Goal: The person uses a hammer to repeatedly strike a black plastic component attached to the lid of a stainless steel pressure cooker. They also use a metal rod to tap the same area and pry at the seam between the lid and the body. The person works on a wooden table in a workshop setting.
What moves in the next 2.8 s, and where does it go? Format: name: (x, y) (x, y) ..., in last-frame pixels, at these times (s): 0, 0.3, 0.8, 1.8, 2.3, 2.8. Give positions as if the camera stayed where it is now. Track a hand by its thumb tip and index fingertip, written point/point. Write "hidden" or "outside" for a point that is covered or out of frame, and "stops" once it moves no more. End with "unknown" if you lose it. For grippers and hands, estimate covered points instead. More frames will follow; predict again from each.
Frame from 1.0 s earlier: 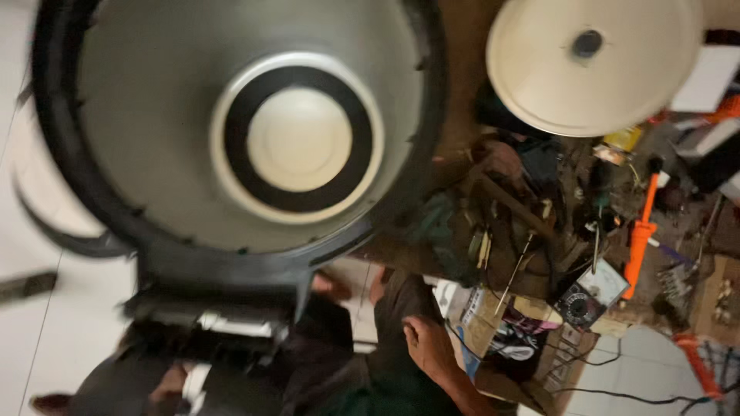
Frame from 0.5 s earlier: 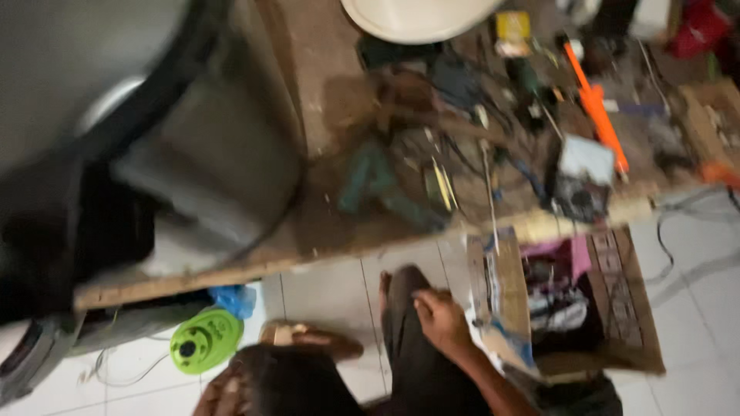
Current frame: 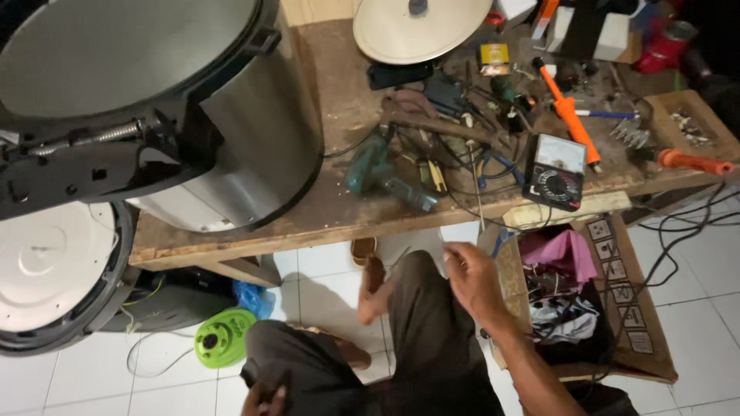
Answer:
left hand: (286, 388)/(277, 375) (305, 385)/(288, 375) (303, 382)/(287, 368) unknown
right hand: (448, 261)/(444, 253) (420, 313)/(418, 305) (424, 304)/(422, 294) (441, 264)/(441, 254) (457, 293)/(454, 288) (462, 236)/(463, 253)

